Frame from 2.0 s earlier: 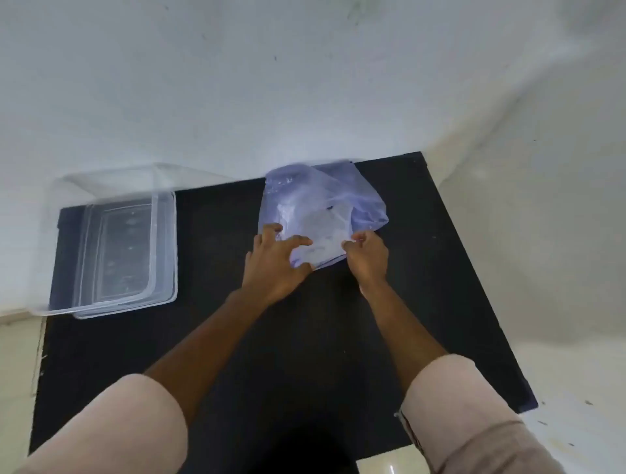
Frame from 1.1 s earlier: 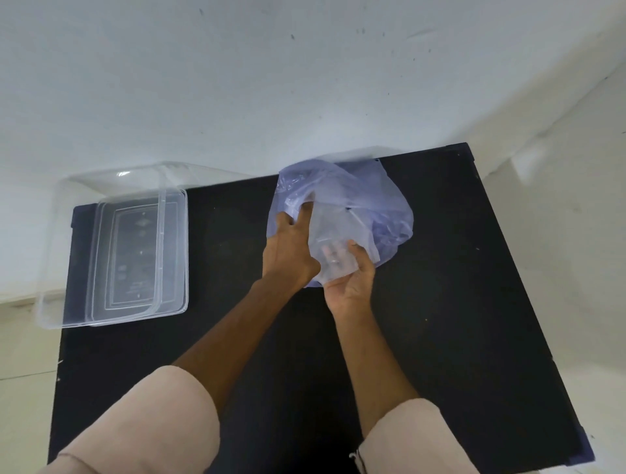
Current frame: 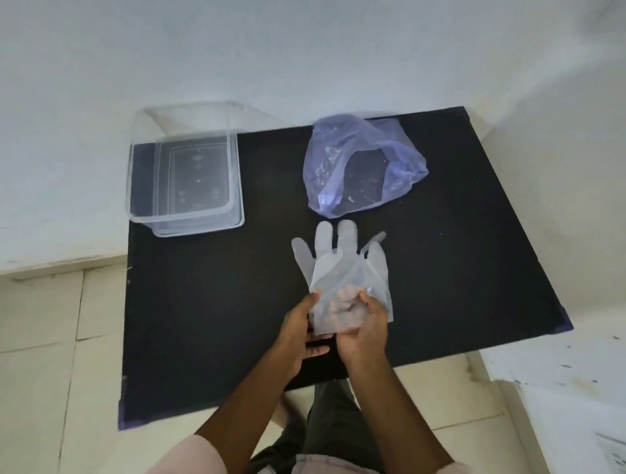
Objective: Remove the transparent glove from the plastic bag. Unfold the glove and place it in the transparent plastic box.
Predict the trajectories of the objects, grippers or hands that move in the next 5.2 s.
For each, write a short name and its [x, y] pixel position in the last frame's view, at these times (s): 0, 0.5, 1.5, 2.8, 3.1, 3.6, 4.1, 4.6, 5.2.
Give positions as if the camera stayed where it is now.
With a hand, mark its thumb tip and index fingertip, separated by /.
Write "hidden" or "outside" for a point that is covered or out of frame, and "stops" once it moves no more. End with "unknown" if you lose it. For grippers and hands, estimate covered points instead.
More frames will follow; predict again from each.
transparent plastic glove: [344, 283] [276, 312] [267, 310] [262, 301] [267, 303] [297, 260] [304, 220] [284, 251] [238, 258]
transparent plastic glove: [342, 279] [284, 299] [283, 296] [274, 302] [274, 307] [280, 301] [281, 297] [283, 304] [283, 304]
left hand: [324, 299]/[326, 308] [253, 326]/[253, 331] [231, 338]/[242, 339] [257, 363]/[254, 329] [264, 364]/[263, 330] [264, 363]/[264, 327] [263, 366]/[262, 331] [270, 234]/[253, 186] [218, 201]/[221, 199]
right hand: [352, 292]/[352, 289] [319, 327]/[328, 318] [238, 340]/[249, 341] [266, 326]/[268, 335] [282, 303]/[284, 300] [311, 228]/[311, 230] [321, 180]/[326, 187] [295, 198]/[291, 206] [290, 234]/[291, 225]

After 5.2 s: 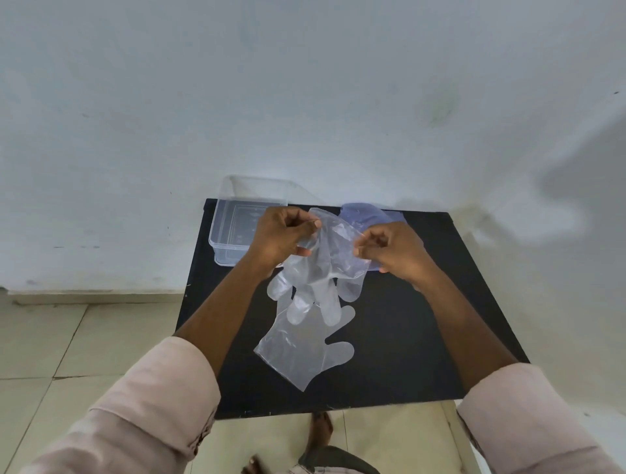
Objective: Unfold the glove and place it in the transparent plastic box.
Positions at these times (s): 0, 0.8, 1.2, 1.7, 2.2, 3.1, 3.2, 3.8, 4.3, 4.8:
transparent plastic glove: [325, 259] [332, 246] [319, 228] [261, 170] [246, 158] [253, 215] [253, 217] [251, 222] stops
left hand: [320, 224]/[319, 224] [323, 208]/[326, 214] [304, 191]/[306, 198] [240, 134]/[244, 133] [228, 178]/[229, 177] [239, 235]/[239, 234] [238, 238]/[239, 236] [229, 248]/[236, 241] [254, 197]/[258, 195] [301, 255]/[306, 252]
right hand: [354, 252]/[356, 247] [379, 216]/[371, 219] [353, 199]/[348, 201] [288, 138]/[281, 138] [267, 176]/[267, 184] [256, 232]/[257, 231] [256, 238]/[258, 237] [257, 239]/[256, 242] [273, 205]/[273, 201] [319, 259]/[314, 258]

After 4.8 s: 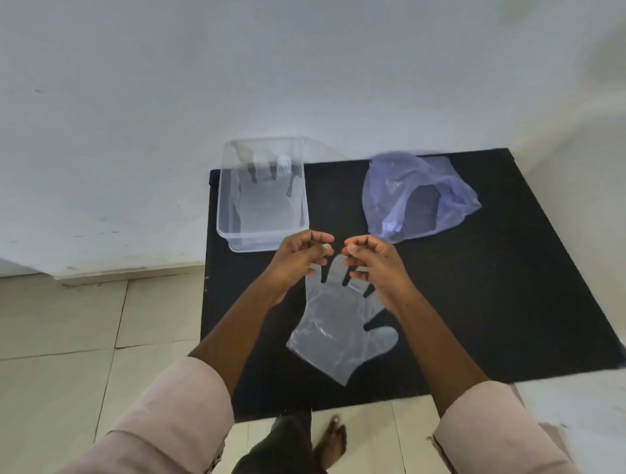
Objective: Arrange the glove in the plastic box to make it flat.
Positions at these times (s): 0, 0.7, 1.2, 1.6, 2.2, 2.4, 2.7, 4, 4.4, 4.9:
transparent plastic glove: [335, 323] [336, 320] [337, 319] [340, 321] [340, 313] [335, 308] [340, 308] [346, 302] [351, 305] [356, 308]
left hand: [327, 245]/[334, 240] [288, 336]/[288, 326] [293, 349]/[300, 336] [307, 337]/[303, 342] [313, 323]/[316, 325] [311, 323]/[315, 326] [304, 354]/[300, 328] [329, 315]/[329, 313] [334, 310]/[333, 303] [339, 297]/[339, 299]
right hand: [350, 246]/[345, 245] [345, 366]/[361, 372] [349, 354]/[351, 362] [359, 358]/[359, 369] [349, 356]/[356, 364] [347, 356]/[349, 355] [365, 351]/[364, 350] [375, 330]/[385, 304] [381, 311]/[380, 308] [387, 298]/[383, 302]

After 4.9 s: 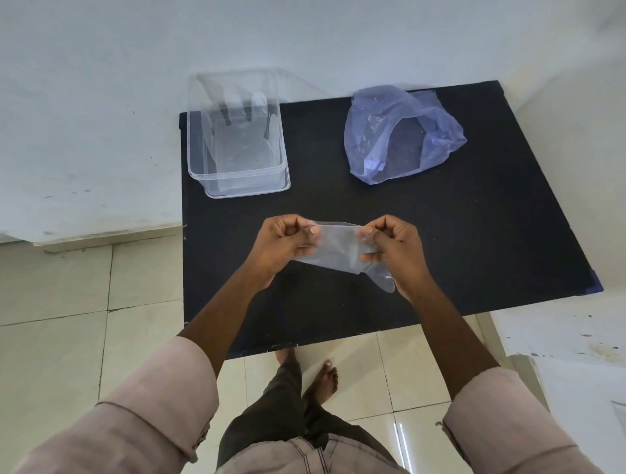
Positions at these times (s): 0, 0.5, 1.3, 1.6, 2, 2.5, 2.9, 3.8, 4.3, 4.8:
transparent plastic glove: [337, 246] [317, 230] [194, 0] [200, 14] [225, 101] [230, 118] [232, 125] [239, 135] [239, 138] [244, 146]
left hand: [318, 230]/[318, 233] [297, 177]/[299, 182] outside [181, 44]/[175, 33] [217, 124]/[216, 127] [227, 138]/[228, 140] [232, 144]/[232, 145] [234, 164]/[232, 162] [230, 171]/[226, 167] [219, 99]/[222, 94]
right hand: [367, 230]/[362, 234] [356, 180]/[350, 185] outside [231, 19]/[231, 29] [244, 115]/[243, 120] [242, 135]/[245, 136] [243, 141]/[243, 134] [251, 166]/[251, 153] [251, 167]/[255, 161] [233, 113]/[235, 111]

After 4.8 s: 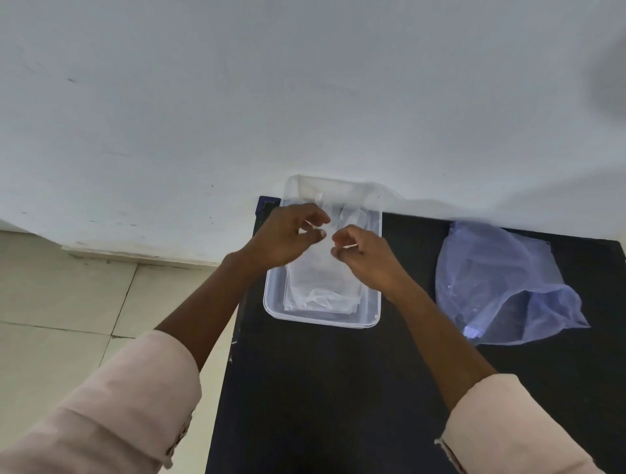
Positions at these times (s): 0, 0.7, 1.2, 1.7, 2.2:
transparent plastic glove: [321, 269] [321, 269] [321, 269] [324, 256] [324, 253]
left hand: [324, 230]/[327, 222] [442, 290]/[436, 271] [339, 289]/[338, 270] [311, 285]/[317, 263] [302, 294]/[307, 282]
right hand: [333, 246]/[333, 238] [506, 269]/[493, 257] [380, 283]/[371, 279] [335, 278]/[331, 273] [334, 293]/[334, 293]

